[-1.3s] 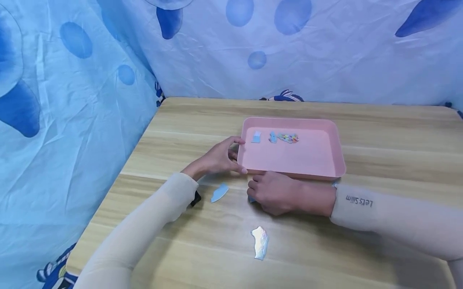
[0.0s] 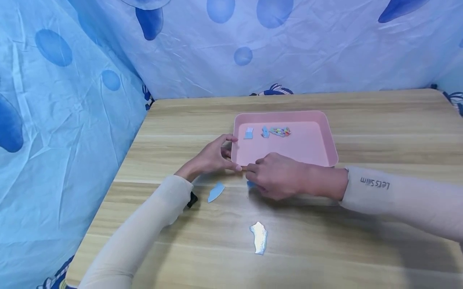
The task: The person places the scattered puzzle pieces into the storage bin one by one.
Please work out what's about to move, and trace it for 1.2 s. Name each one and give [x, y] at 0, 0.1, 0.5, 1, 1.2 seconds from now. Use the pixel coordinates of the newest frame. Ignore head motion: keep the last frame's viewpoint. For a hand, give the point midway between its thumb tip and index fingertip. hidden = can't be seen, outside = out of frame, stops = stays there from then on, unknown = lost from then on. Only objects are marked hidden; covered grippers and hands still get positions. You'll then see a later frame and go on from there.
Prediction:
blue puzzle piece with white patch: [250, 184] [252, 183] [266, 164] [287, 131] [290, 124]
right hand: [252, 184] [253, 182] [267, 165] [284, 134] [290, 125]

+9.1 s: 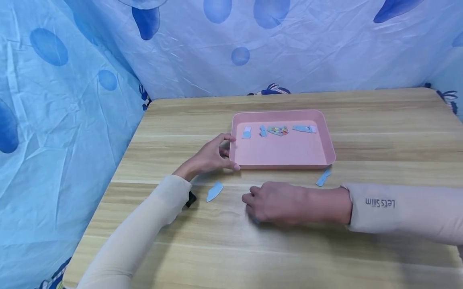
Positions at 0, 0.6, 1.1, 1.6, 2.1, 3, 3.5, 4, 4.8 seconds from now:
glossy multicolored puzzle piece: hidden [254, 176] [261, 146] [256, 140] [251, 143] [245, 151] [246, 152] [252, 151] [252, 151]
right hand: [259, 210] [256, 172] [262, 145] [256, 141] [250, 144] [246, 151] [248, 152] [245, 150] [256, 166]

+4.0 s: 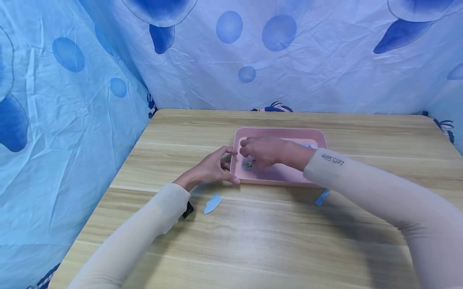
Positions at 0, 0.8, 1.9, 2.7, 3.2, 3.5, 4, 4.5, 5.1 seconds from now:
narrow blue strip puzzle piece: [322, 197] [322, 197] [322, 197] [322, 197] [322, 197] [324, 206] [325, 209] [325, 210] [322, 204]
right hand: [247, 162] [257, 179] [302, 195] [325, 201] [325, 204] [325, 207] [326, 210] [327, 212] [324, 205]

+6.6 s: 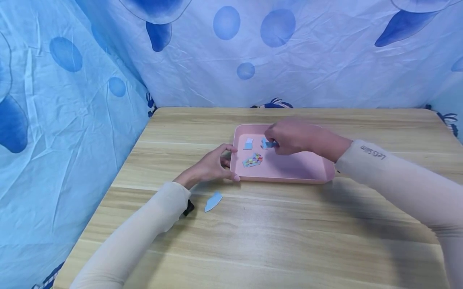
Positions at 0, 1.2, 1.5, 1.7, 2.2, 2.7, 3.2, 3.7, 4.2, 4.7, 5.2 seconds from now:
narrow blue strip puzzle piece: [271, 144] [270, 160] [270, 160] [275, 160] stops
leaf-shaped blue puzzle piece: [213, 201] [213, 201] [213, 201] [213, 201] [213, 201] [213, 201] [213, 201] [213, 201] [213, 201] [213, 201] [212, 211]
right hand: [274, 145] [270, 160] [271, 159] [274, 156] [254, 155] [241, 164] [230, 178] [221, 195] [214, 203] [211, 207] [211, 209]

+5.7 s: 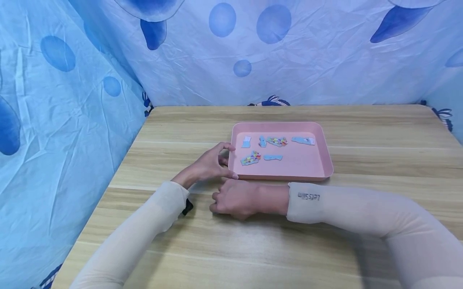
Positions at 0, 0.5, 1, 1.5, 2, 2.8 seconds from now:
leaf-shaped blue puzzle piece: [224, 200] [240, 190] [257, 179] [289, 144] [291, 151] [291, 155]
right hand: [220, 209] [234, 205] [256, 179] [286, 146] [284, 153] [286, 156]

